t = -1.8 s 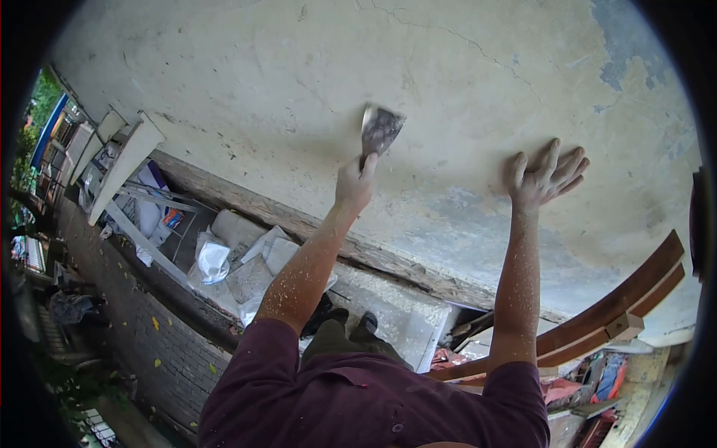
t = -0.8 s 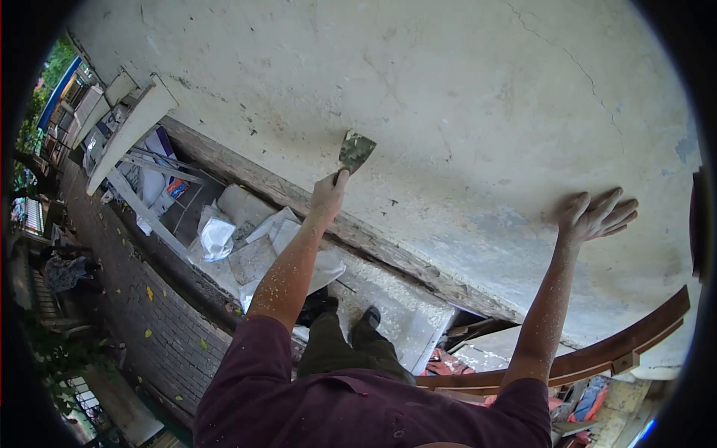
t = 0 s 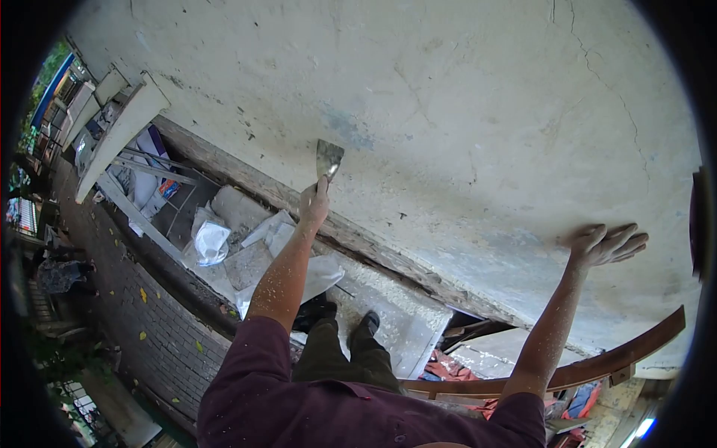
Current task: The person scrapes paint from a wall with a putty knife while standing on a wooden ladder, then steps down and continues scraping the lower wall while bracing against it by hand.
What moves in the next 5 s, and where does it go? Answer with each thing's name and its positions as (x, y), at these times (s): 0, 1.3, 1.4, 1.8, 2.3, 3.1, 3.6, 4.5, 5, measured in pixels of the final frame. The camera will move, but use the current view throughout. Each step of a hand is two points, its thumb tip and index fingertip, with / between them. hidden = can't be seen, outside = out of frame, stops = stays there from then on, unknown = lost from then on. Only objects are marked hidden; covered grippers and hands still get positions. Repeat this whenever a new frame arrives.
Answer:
metal putty knife with dark red handle: (327, 162) (385, 185) (381, 200) (377, 202) (388, 213) (417, 217) (411, 199) (441, 236) (444, 241)
left hand: (327, 180)/(323, 176) (380, 197)/(374, 204) (381, 209)/(374, 218) (375, 214)/(371, 222) (388, 222)/(384, 225) (413, 232)/(411, 244) (406, 225)/(404, 229) (430, 231)/(428, 218) (416, 161)/(413, 127)
right hand: (603, 223)/(637, 222) (583, 223)/(622, 225) (555, 220)/(597, 224) (461, 233)/(496, 224) (498, 253)/(532, 249) (535, 237)/(569, 233) (538, 241)/(569, 236) (433, 259)/(434, 250) (436, 254)/(429, 258)

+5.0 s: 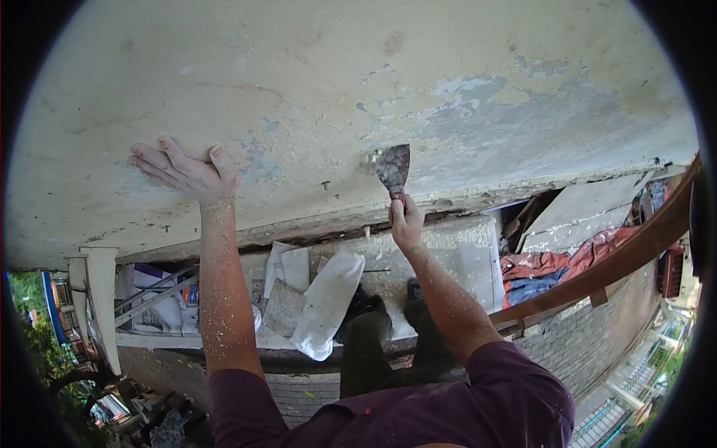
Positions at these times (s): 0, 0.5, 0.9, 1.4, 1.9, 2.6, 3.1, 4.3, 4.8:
metal putty knife with dark red handle: (394, 172) (389, 120) (392, 120) (461, 134) (491, 123) (428, 170) (410, 147) (339, 172) (323, 169)
left hand: (218, 144)/(159, 131) (224, 153)/(167, 136) (230, 156)/(174, 139) (232, 155)/(175, 142) (229, 155)/(174, 142) (236, 158)/(183, 148) (244, 164)/(193, 153) (252, 172)/(208, 177) (245, 172)/(203, 177)
right hand: (395, 195)/(393, 204) (391, 164)/(386, 176) (391, 163)/(388, 177) (456, 171)/(448, 187) (485, 161)/(474, 181) (427, 197)/(425, 211) (410, 186)/(412, 191) (348, 196)/(346, 171) (336, 198)/(334, 171)

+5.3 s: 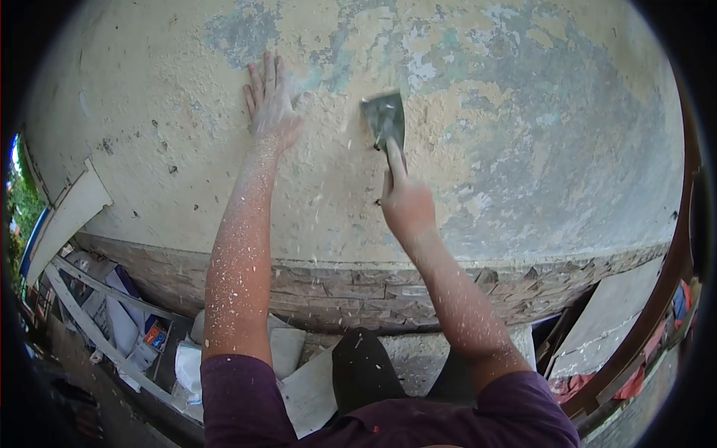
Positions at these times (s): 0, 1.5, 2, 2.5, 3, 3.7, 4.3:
metal putty knife with dark red handle: (388, 124) (454, 201) (455, 149) (507, 103) (569, 122) (590, 172) (562, 45)
left hand: (308, 90)/(276, 55) (305, 112)/(273, 83) (306, 113)/(273, 84) (304, 113)/(273, 85) stops
right hand: (389, 174)/(392, 144) (444, 238)/(453, 215) (444, 190)/(453, 163) (500, 138)/(506, 118) (559, 153)/(567, 137) (586, 191)/(592, 181) (559, 75)/(560, 62)

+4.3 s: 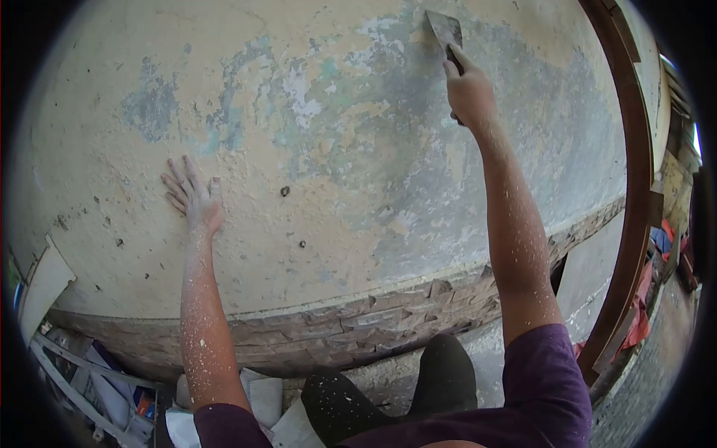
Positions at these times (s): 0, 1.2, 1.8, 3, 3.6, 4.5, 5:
metal putty knife with dark red handle: (447, 37) (254, 125) (224, 174) (187, 94) (240, 159) (218, 256) (169, 229)
left hand: (213, 176)/(183, 156) (219, 186)/(187, 164) (229, 226)/(238, 213) (188, 124)/(198, 159) (242, 187)/(241, 213) (232, 278)/(238, 292) (176, 252)/(188, 265)
right hand: (448, 69)/(450, 56) (270, 167)/(264, 135) (233, 225)/(238, 201) (314, 147)/(324, 112) stops

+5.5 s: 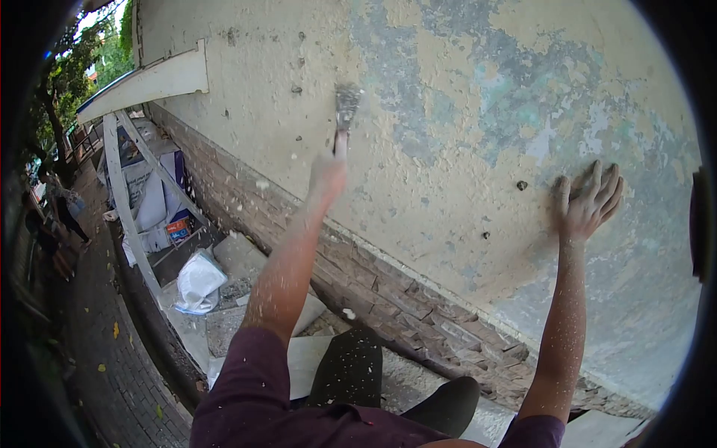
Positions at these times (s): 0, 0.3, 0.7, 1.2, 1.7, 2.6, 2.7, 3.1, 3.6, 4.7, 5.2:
metal putty knife with dark red handle: (345, 113) (344, 107) (373, 70) (409, 116) (448, 104) (434, 261) (434, 260) (425, 272) (418, 267) (457, 264) (494, 281)
left hand: (338, 162)/(335, 141) (340, 135)/(333, 146) (369, 100)/(358, 127) (409, 149)/(390, 164) (445, 148)/(426, 167) (426, 284)/(412, 283) (423, 286)/(409, 288) (419, 292)/(411, 291) (411, 289)/(406, 291) (456, 178)/(442, 142) (460, 186)/(444, 146)
right hand: (567, 174)/(601, 158) (565, 175)/(601, 159) (564, 176)/(599, 159) (562, 177)/(595, 158) (562, 181)/(594, 160) (568, 181)/(600, 165) (567, 182)/(600, 166) (570, 177)/(603, 162) (568, 182)/(600, 165) (453, 278)/(448, 277) (488, 291)/(473, 296)

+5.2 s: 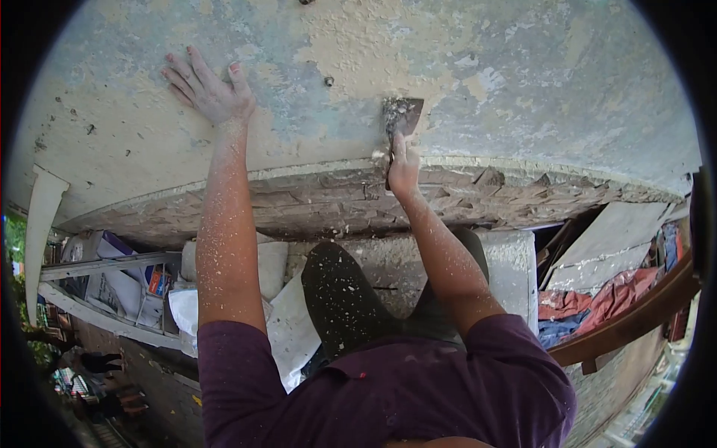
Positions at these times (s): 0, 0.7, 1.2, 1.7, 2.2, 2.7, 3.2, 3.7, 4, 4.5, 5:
metal putty knife with dark red handle: (401, 120) (376, 98) (361, 71) (396, 23) (419, 151) (457, 115) (416, 26) (341, 37) (360, 63) (381, 94) (452, 159)
right hand: (398, 135)/(390, 150) (374, 120)/(376, 137) (355, 89)/(357, 100) (389, 52)/(375, 91) (417, 169)/(414, 179) (456, 130)/(449, 158) (417, 42)/(407, 83) (346, 61)/(359, 88) (366, 78)/(392, 103) (388, 106)/(422, 131) (445, 168)/(469, 185)

